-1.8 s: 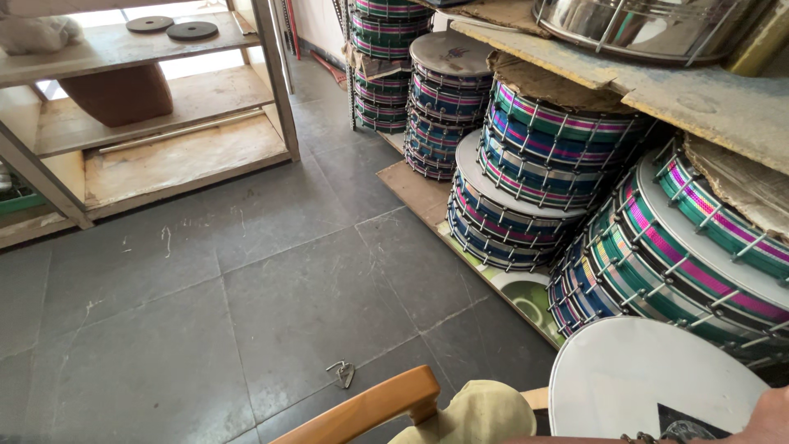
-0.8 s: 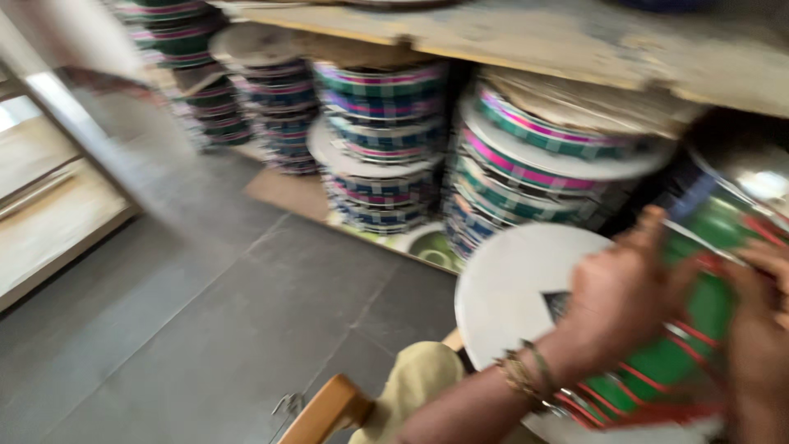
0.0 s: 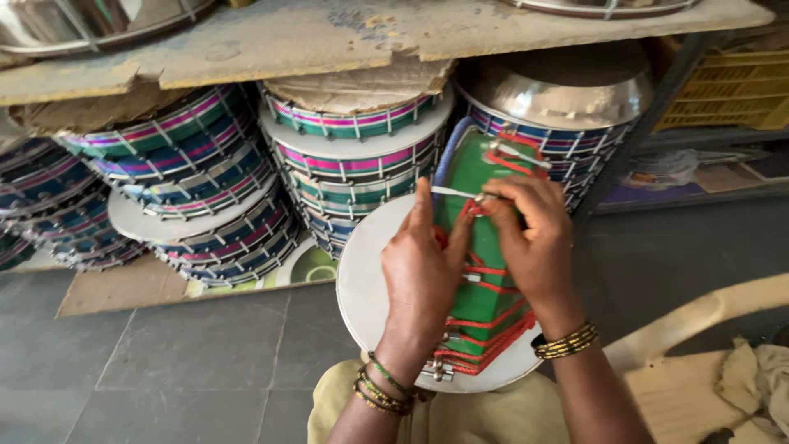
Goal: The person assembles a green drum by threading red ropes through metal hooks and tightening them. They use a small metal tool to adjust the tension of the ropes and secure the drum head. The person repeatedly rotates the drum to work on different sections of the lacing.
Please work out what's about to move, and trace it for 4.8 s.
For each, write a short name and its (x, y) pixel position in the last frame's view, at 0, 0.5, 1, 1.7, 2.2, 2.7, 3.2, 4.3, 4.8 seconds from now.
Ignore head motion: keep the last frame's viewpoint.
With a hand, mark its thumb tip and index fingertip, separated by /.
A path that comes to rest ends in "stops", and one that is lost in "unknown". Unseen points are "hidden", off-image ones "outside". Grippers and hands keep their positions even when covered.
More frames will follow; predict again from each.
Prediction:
green drum with red rope lacing: (491, 253) (494, 254) (499, 232) (505, 228) (482, 251) (453, 296) (459, 292) (471, 261) (485, 260)
left hand: (469, 220)/(421, 179) (452, 223)/(413, 191) (454, 167)/(454, 165) (485, 145)/(482, 135) (456, 178)/(455, 159) (403, 221)/(417, 222) (417, 208)/(421, 221) (402, 333)/(392, 314) (412, 307)/(405, 293)
right hand: (486, 204)/(492, 189) (497, 214)/(500, 206) (502, 221)/(507, 207) (518, 197)/(527, 190) (493, 235)/(502, 224) (416, 361)/(421, 340) (430, 349)/(433, 327) (474, 270)/(480, 257) (494, 290)/(510, 267)

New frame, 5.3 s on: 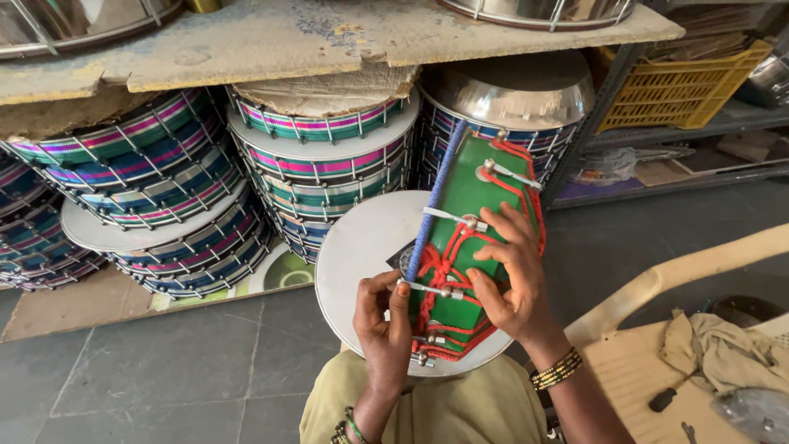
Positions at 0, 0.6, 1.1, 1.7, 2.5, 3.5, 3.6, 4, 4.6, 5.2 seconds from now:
green drum with red rope lacing: (471, 244) (478, 237) (477, 230) (480, 231) (482, 230) (484, 231) (483, 231) (481, 231) (481, 232) (474, 234)
left hand: (401, 285)/(396, 273) (422, 279)/(402, 249) (416, 276)/(396, 245) (418, 275)/(400, 245) (424, 278)/(409, 248) (424, 278)/(409, 246) (423, 278)/(408, 247) stops
right hand: (474, 270)/(480, 254) (484, 256)/(486, 245) (457, 281)/(467, 270) (459, 280)/(470, 261) (467, 281)/(478, 267) (470, 276)/(474, 267) (469, 280)/(475, 267) (468, 279)/(470, 268) (464, 281)/(472, 269) (457, 276)/(461, 265)

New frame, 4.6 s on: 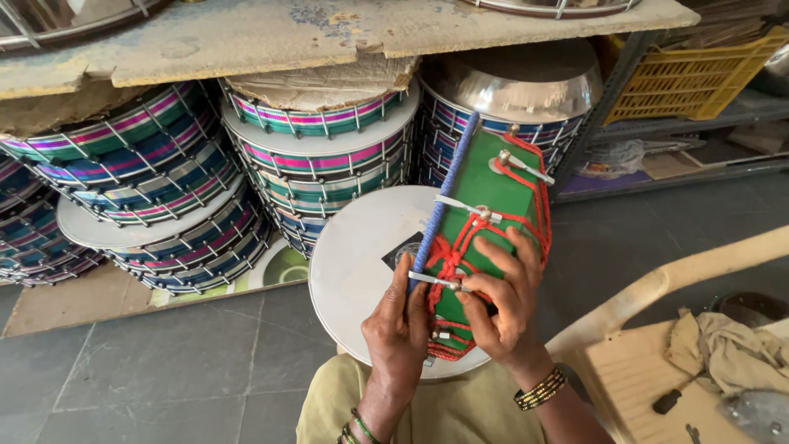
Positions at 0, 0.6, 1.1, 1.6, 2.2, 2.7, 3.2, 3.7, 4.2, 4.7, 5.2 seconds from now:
green drum with red rope lacing: (481, 238) (473, 240) (452, 252) (443, 248) (442, 243) (444, 244) (446, 247) (444, 243) (447, 246) (438, 261) (445, 284)
left hand: (419, 288)/(403, 255) (413, 287)/(397, 252) (401, 304)/(381, 269) (391, 173)/(363, 149) (391, 169)/(367, 142) (390, 167)/(367, 141) (397, 161)/(373, 134) (431, 360)/(411, 340) (431, 348)/(415, 339) (363, 227)/(340, 197) (392, 208)/(381, 175)
right hand: (462, 290)/(471, 278) (454, 285)/(459, 274) (456, 298)/(457, 285) (460, 298)/(458, 289) (454, 292)/(459, 280) (455, 289)/(458, 275) (462, 277)/(461, 274) (462, 269)/(460, 266) (466, 271)/(463, 268) (456, 313)/(455, 308) (519, 284)/(521, 264)

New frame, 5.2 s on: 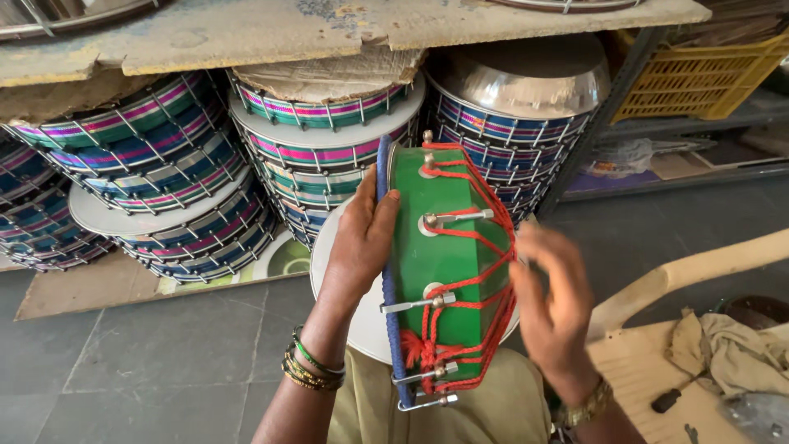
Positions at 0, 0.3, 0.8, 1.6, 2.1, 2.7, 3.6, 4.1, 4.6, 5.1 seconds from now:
left hand: (392, 194)/(383, 163) (390, 196)/(366, 163) (407, 248)/(374, 200) (405, 242)/(370, 195) (407, 240)/(371, 193) (409, 225)/(400, 220) (414, 232)/(382, 188) (412, 229)/(399, 213) (417, 235)/(395, 218) (406, 225)/(412, 217)
right hand: (515, 269)/(517, 249) (486, 218)/(486, 195) (472, 229)/(475, 217) (455, 224)/(454, 207) (458, 220)/(460, 205) (469, 231)/(471, 210) (459, 239)/(464, 225) (470, 241)/(474, 227) (468, 242)/(473, 226) (479, 244)/(486, 229)

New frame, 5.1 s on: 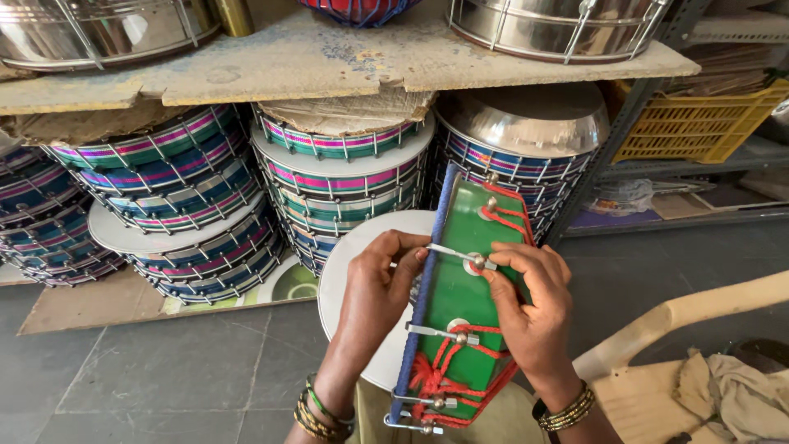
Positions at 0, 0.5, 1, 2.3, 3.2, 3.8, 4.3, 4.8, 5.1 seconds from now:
green drum with red rope lacing: (465, 300) (464, 296) (473, 291) (485, 279) (479, 277) (474, 287) (481, 297) stops
left hand: (420, 252)/(426, 244) (438, 270)/(421, 231) (434, 266)/(422, 231) (449, 270)/(437, 233) (442, 269)/(430, 232) (432, 275)/(419, 239) (429, 293)/(414, 257) stops
right hand: (489, 273)/(496, 258) (486, 265)/(490, 251) (490, 258)/(495, 245) (496, 257)/(503, 246) (487, 253)/(494, 243) (483, 257)/(490, 253) (482, 279)/(485, 268) (479, 280)/(483, 269) (476, 282)/(482, 268)

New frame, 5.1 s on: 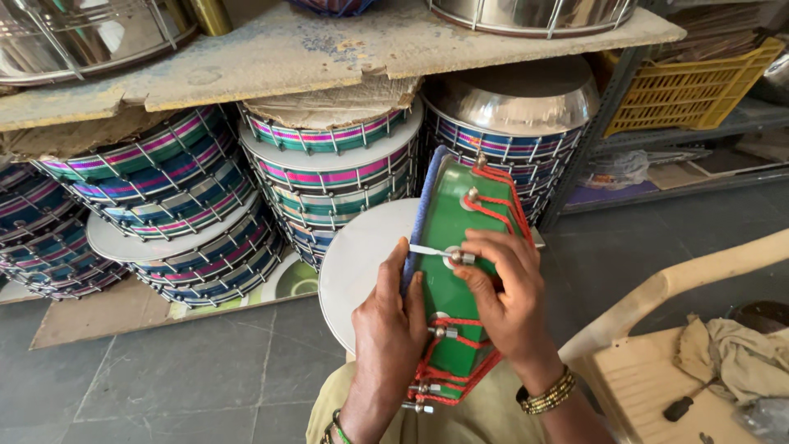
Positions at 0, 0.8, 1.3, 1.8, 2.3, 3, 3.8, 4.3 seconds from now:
green drum with red rope lacing: (465, 280) (468, 278) (428, 311) (428, 305) (446, 335) (457, 296) (428, 270) (444, 267)
left hand: (415, 276)/(400, 240) (416, 276)/(400, 243) (414, 213)/(392, 203) (417, 213)/(398, 211) (426, 268)/(408, 258) (392, 338)/(378, 299) (399, 230)/(385, 189) (420, 215)/(403, 180)
right hand: (461, 261)/(467, 246) (467, 261)/(469, 249) (405, 378)/(399, 349) (538, 291)/(522, 286) (498, 305)/(478, 304) (506, 270)/(486, 267) (533, 181)/(526, 171) (428, 190)/(410, 165)

